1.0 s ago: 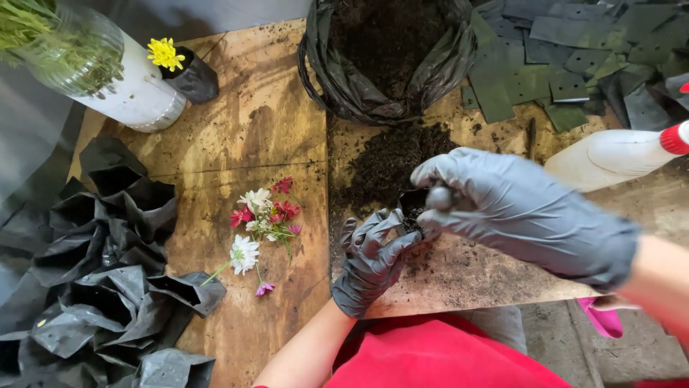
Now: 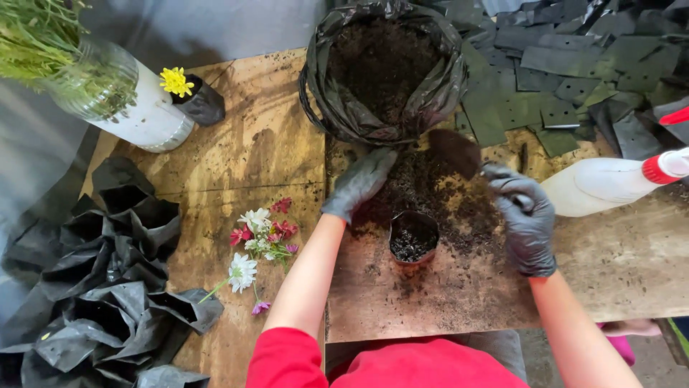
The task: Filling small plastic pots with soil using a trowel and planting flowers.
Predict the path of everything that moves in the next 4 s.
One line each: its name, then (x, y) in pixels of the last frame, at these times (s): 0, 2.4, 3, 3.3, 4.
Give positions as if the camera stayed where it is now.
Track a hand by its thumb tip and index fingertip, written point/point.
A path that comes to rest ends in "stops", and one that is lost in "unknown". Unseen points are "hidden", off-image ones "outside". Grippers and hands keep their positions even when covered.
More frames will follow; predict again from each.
metal garden trowel: (474, 166) (492, 220) (491, 218) (492, 213) (494, 242)
left hand: (390, 154)/(395, 153) (392, 255)/(364, 188) (421, 262)/(381, 196) (387, 219)/(382, 222) (391, 222)/(389, 223)
right hand: (484, 184)/(494, 182) (510, 244)/(524, 249) (528, 231)/(538, 230) (531, 224)/(534, 219) (558, 242)/(559, 247)

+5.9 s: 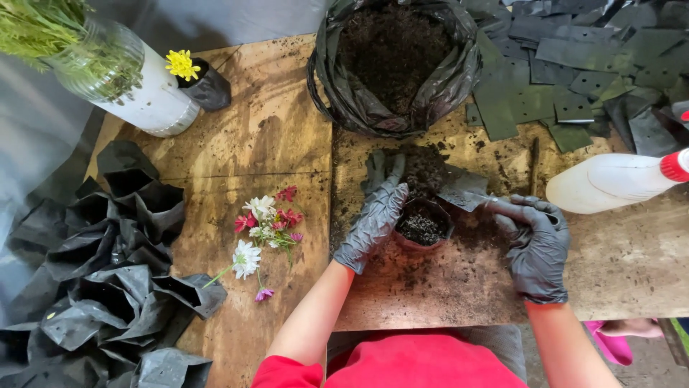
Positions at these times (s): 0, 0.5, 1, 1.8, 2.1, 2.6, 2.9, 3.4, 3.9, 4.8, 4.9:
metal garden trowel: (484, 200) (494, 194) (507, 228) (546, 224) (534, 251) (512, 233) (501, 217) (500, 207) (513, 225) (494, 190) (494, 189)
left hand: (406, 187)/(401, 156) (403, 184)/(417, 163) (405, 240)/(414, 223) (401, 232)/(412, 213) (380, 211)/(385, 192) (395, 212)/(380, 174) (400, 208)/(391, 173) (393, 205)/(393, 174) (399, 206)/(400, 199) (402, 224)/(392, 227) (404, 221)/(396, 224)
right hand: (520, 209)/(527, 205) (535, 207)/(543, 203) (573, 241)/(580, 237) (587, 246)/(580, 236) (592, 250)/(601, 250) (553, 249)/(568, 250) (541, 230)/(554, 233) (549, 220)/(558, 220) (577, 245)/(598, 246) (504, 221)/(502, 210) (489, 219)/(487, 208)

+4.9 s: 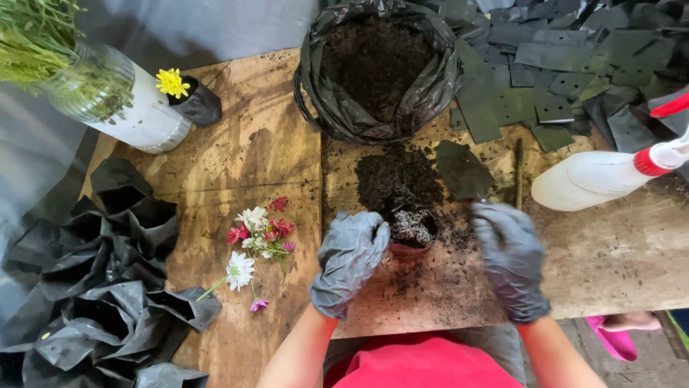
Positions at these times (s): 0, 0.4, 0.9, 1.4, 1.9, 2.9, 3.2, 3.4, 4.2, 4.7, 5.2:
metal garden trowel: (477, 191) (477, 191) (477, 194) (474, 196) (527, 285) (489, 172) (475, 181) (475, 197) (476, 210) (495, 210) (450, 245)
left hand: (391, 225)/(383, 229) (382, 219)/(379, 210) (398, 253)/(413, 244) (372, 240)/(358, 210) (386, 242)/(354, 195) (392, 153)/(396, 146) (411, 143)/(420, 148) (414, 147)/(426, 161) (406, 177)/(432, 162) (386, 187)/(391, 174) (376, 218)/(382, 212)
right hand: (474, 220)/(471, 209) (469, 224)/(462, 227) (523, 243)/(521, 216) (490, 220)/(498, 204) (569, 315)/(550, 284) (510, 184)/(505, 175) (496, 202)/(505, 194) (499, 215)/(508, 208) (514, 221)/(510, 207) (551, 225)/(554, 212) (495, 290)/(481, 268)

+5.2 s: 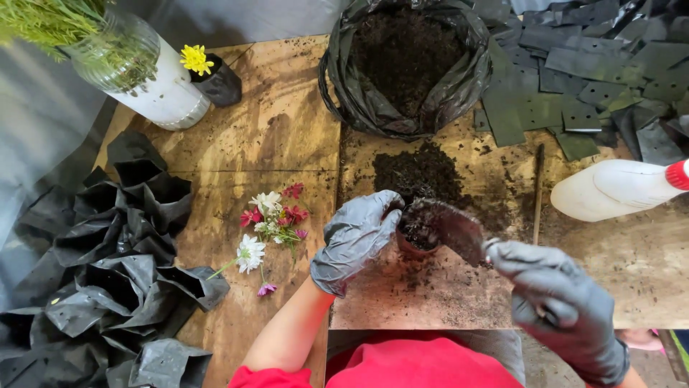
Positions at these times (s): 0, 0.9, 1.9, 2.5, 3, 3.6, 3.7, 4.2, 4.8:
metal garden trowel: (476, 242) (489, 186) stops
thin wooden stick: (538, 194) (538, 194) (599, 247) (445, 213) (473, 229) (491, 215) (483, 226) (489, 226) (513, 224)
left hand: (396, 211)/(402, 206) (405, 212)/(393, 227) (411, 213)/(406, 202) (409, 203)/(407, 203) (409, 212)/(399, 214) (404, 203)/(401, 205) (399, 204)/(401, 203) (411, 236)/(410, 229) (421, 256)/(403, 205)
right hand: (513, 292)/(502, 269) (454, 212)/(451, 183) (642, 266)/(616, 258) (448, 210)/(440, 197) (487, 215)/(499, 210) (504, 224)/(515, 214) (490, 233)/(501, 221) (494, 231)/(500, 223) (519, 230)/(522, 226)

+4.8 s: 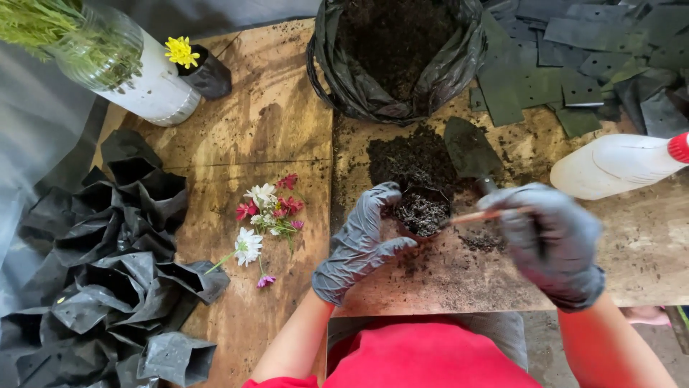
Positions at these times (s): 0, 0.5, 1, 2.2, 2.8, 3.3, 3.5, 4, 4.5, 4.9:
metal garden trowel: (480, 168) (480, 168) (480, 168) (497, 183) (495, 185) (497, 219) (498, 228) (504, 197) (505, 188) (485, 167)
thin wooden stick: (479, 216) (579, 185) (555, 170) stops
left hand: (416, 243)/(396, 192) (429, 238)/(400, 183) (427, 246)/(398, 180) (395, 166)/(411, 147) (395, 150)/(414, 126) (384, 190)/(394, 169) (389, 203)/(396, 179) (384, 200)/(390, 171) (378, 160)/(378, 143) (396, 139)/(412, 128)
right hand: (513, 214)/(515, 209) (575, 240)/(560, 225) (486, 209)/(504, 176) (540, 195)/(540, 187) (550, 196)/(541, 181) (560, 260)/(561, 246) (547, 289)/(555, 275) (527, 232)/(530, 218) (531, 216)/(524, 207) (511, 187)/(509, 169)

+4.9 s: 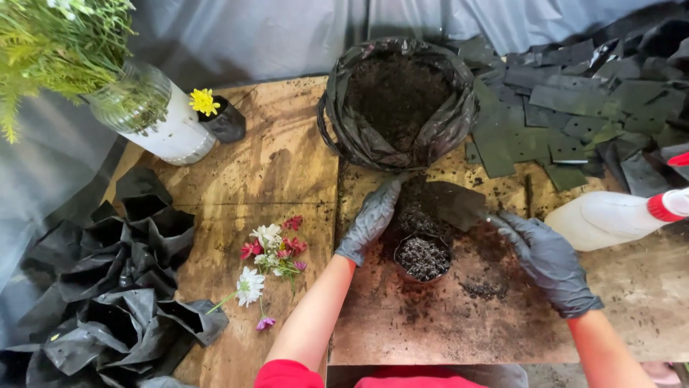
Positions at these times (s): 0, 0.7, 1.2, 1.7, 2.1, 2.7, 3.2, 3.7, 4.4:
metal garden trowel: (479, 214) (495, 233) (496, 255) (490, 233) stops
thin wooden stick: (529, 198) (529, 198) (529, 198) (529, 198) (529, 198) (529, 198) (529, 198) (529, 198) (545, 254)
left hand: (397, 187)/(411, 176) (390, 201)/(402, 187) (401, 247)/(409, 222) (396, 252)/(391, 240) (399, 245)/(398, 235) (414, 281)/(374, 225) (414, 287)/(380, 232) (410, 269)/(399, 221) (425, 288)/(425, 267)
right hand: (505, 234)/(502, 217) (533, 254)/(517, 237) (541, 287)/(536, 249) (502, 254)/(501, 237) (458, 241)/(454, 234) (464, 275)/(457, 243) (437, 293)/(447, 239) (564, 277)/(558, 255) (609, 270)/(614, 258)

